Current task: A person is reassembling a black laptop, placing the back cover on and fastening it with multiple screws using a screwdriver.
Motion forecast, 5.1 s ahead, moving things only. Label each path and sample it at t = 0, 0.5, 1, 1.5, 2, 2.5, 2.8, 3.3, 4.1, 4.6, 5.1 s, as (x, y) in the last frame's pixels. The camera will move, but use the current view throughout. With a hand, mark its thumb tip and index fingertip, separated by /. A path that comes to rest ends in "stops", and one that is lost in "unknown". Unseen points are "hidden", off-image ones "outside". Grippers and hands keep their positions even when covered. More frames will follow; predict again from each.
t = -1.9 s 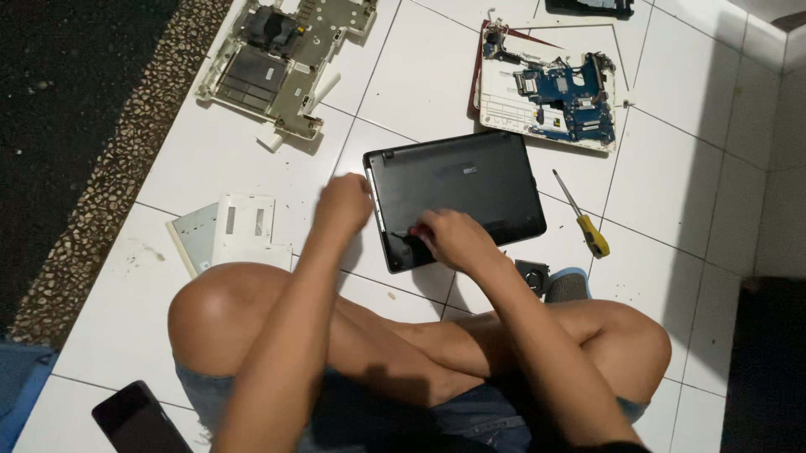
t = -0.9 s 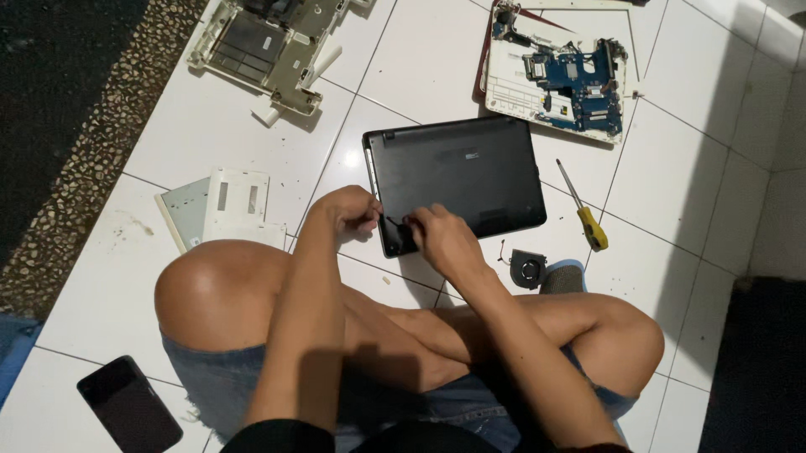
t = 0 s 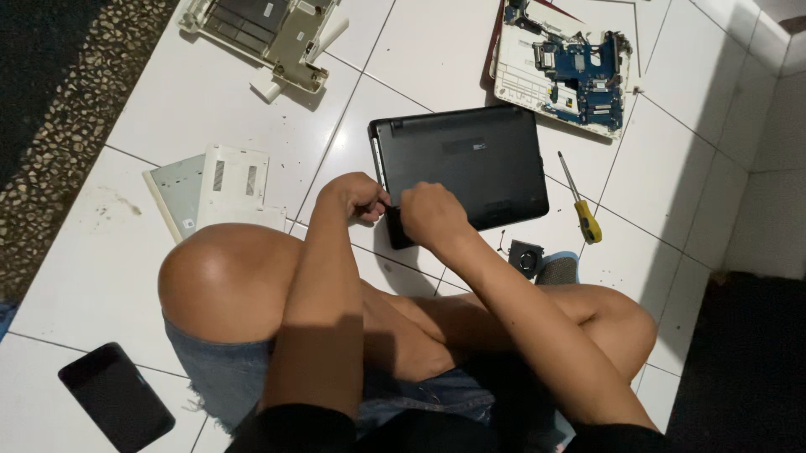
red-handled screwdriver: (398, 208) (398, 200) hidden hidden hidden (412, 201) (399, 197) (409, 207) (415, 218) (396, 213) (396, 207)
left hand: (383, 206)/(391, 200) (354, 180)/(356, 181) (166, 109)/(158, 43) (239, 103)/(256, 56) (349, 146)/(372, 126) (408, 213)/(410, 208) (423, 193)/(387, 197) (415, 201)/(401, 196) (420, 220)/(414, 214) (419, 234)/(413, 201) (425, 236)/(421, 190)
right hand: (415, 204)/(419, 217) (403, 195)/(405, 203) (416, 198)/(412, 202) (412, 213)/(389, 205) (395, 201)/(390, 149) (438, 181)/(435, 147) (390, 226)/(402, 209) (412, 225)/(414, 232) (430, 214)/(412, 224) (398, 221)/(385, 215) (394, 215)/(387, 216)

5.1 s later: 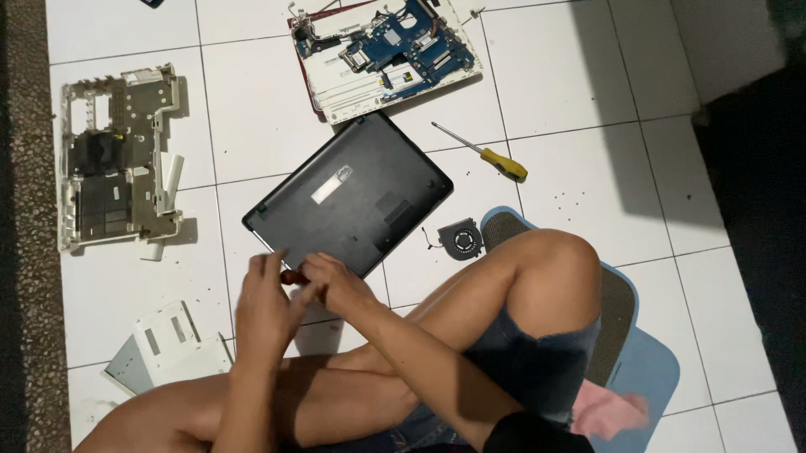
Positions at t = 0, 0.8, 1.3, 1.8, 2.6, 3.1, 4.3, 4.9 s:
black laptop: (348, 203) (348, 203) (348, 203) (348, 203) (348, 211) (344, 209) (333, 213) (343, 220)
red-handled screwdriver: (291, 277) (268, 262) (269, 272) (259, 265) (429, 161) (428, 163) (442, 151) (448, 152)
left hand: (316, 291)/(288, 256) (284, 265)/(271, 234) (260, 255)/(251, 257) (262, 254)/(250, 251) (300, 261)/(282, 254) (285, 265)/(284, 255) (239, 252)/(252, 246) (300, 255)/(259, 270)
right hand: (309, 278)/(305, 281) (354, 214)/(349, 205) (359, 205)/(355, 193) (349, 216)/(346, 203) (415, 183)/(431, 179) (418, 189)/(434, 176) (420, 165)/(440, 170) (427, 161)/(442, 168)

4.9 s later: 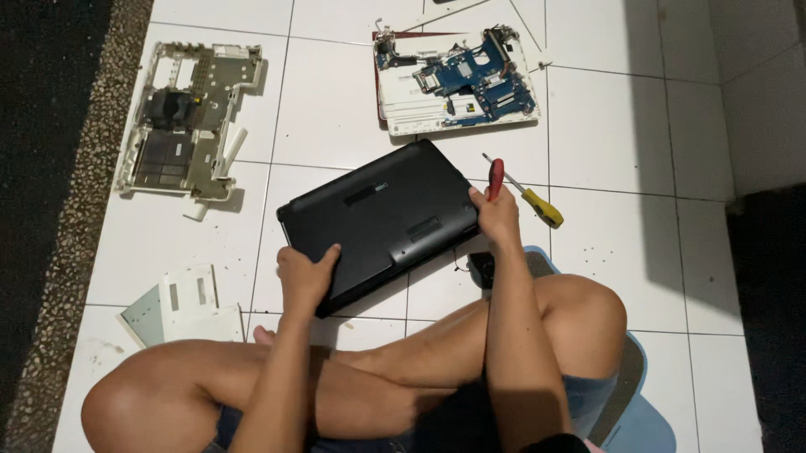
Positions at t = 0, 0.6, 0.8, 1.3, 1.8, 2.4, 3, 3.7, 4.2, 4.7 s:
black laptop: (382, 224) (365, 219) (364, 219) (362, 218) (363, 221) (365, 215) (369, 201) (341, 210) (373, 186) (371, 190)
red-handled screwdriver: (495, 184) (474, 194) (470, 198) (466, 201) (471, 190) (487, 187) (446, 205) (473, 190) (512, 120) (502, 120)
left hand: (338, 247)/(292, 253) (378, 283)/(392, 245) (380, 277)/(389, 246) (355, 246)/(345, 219) (283, 221)/(277, 239) (359, 276)/(369, 228) (353, 231)/(353, 203) (257, 195)/(253, 186) (257, 196)/(260, 195) (255, 207)/(258, 208)
right hand: (473, 188)/(485, 197) (457, 202)/(464, 211) (453, 205)/(460, 211) (449, 208)/(457, 211) (452, 194)/(462, 206) (471, 187)/(473, 199) (396, 206)/(419, 194) (435, 207)/(454, 199) (479, 139)/(499, 130) (476, 135)/(489, 134)

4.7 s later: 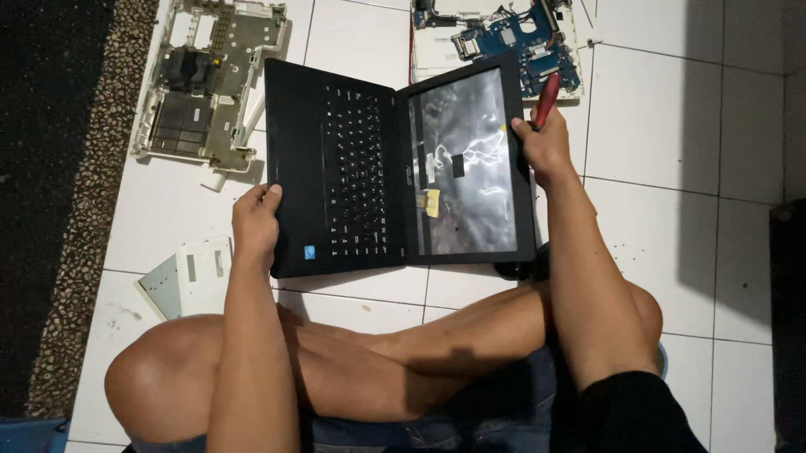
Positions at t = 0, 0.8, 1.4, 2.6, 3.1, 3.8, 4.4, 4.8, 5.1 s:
black laptop: (399, 174) (396, 176) (389, 193) (379, 198) (392, 198) (388, 193) stops
red-handled screwdriver: (545, 104) (540, 123) (482, 154) (462, 157) (464, 161) (483, 145) (493, 153) (479, 191) (449, 282)
left hand: (277, 185)/(280, 186) (294, 196)/(280, 182) (372, 220)/(354, 200) (443, 243)/(437, 208) (347, 206)/(317, 188) (308, 199)/(322, 184) (312, 214)/(310, 202) (368, 263)/(323, 229) (365, 256)/(324, 223)
right hand: (514, 119)/(529, 119) (517, 128)/(524, 133) (461, 158)/(467, 164) (441, 168)/(450, 171) (447, 173)/(455, 177) (464, 145)/(470, 160) (483, 152)/(483, 148) (466, 189)/(495, 180) (442, 292)/(456, 285)

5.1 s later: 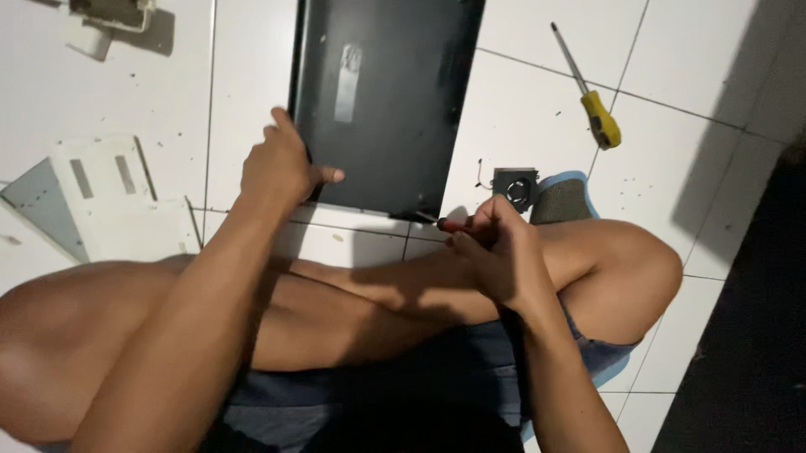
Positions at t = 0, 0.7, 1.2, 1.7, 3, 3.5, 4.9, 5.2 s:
red-handled screwdriver: (453, 226) (426, 214) (423, 218) (394, 217) hidden hidden (414, 209) (423, 205)
left hand: (342, 178)/(285, 128) (369, 205)/(389, 129) (358, 196)/(387, 130) (350, 204)/(385, 136) (384, 216)/(391, 209) (373, 180)/(379, 180) (364, 141)/(381, 123) (402, 219)/(422, 210)
right hand: (444, 237)/(462, 231) (428, 220)/(422, 209) (425, 220)/(419, 214) (362, 259)/(410, 234) (387, 217)/(387, 193) (380, 257)/(393, 232) (411, 206)/(410, 177) (402, 214)/(413, 183)

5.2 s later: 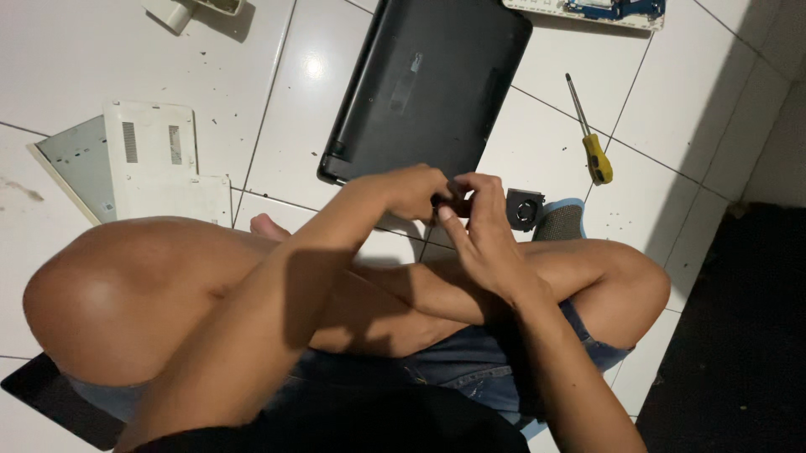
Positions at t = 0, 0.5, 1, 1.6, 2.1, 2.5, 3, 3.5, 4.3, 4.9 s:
left hand: (433, 218)/(450, 213) (449, 217)/(452, 206) (448, 225)/(454, 206) (450, 224)/(450, 201) (450, 218)/(446, 198) (446, 223)/(447, 196) (436, 215)/(449, 199) (415, 144)/(420, 138) (397, 211)/(391, 194) (399, 216)/(391, 195)
right hand: (446, 208)/(458, 182) (464, 210)/(466, 185) (464, 203)/(475, 194) (462, 209)/(461, 196) (461, 198)/(471, 193) (463, 198)/(471, 194) (453, 211)/(452, 204) (452, 207)/(460, 195) (440, 212)/(447, 194) (461, 212)/(466, 198)

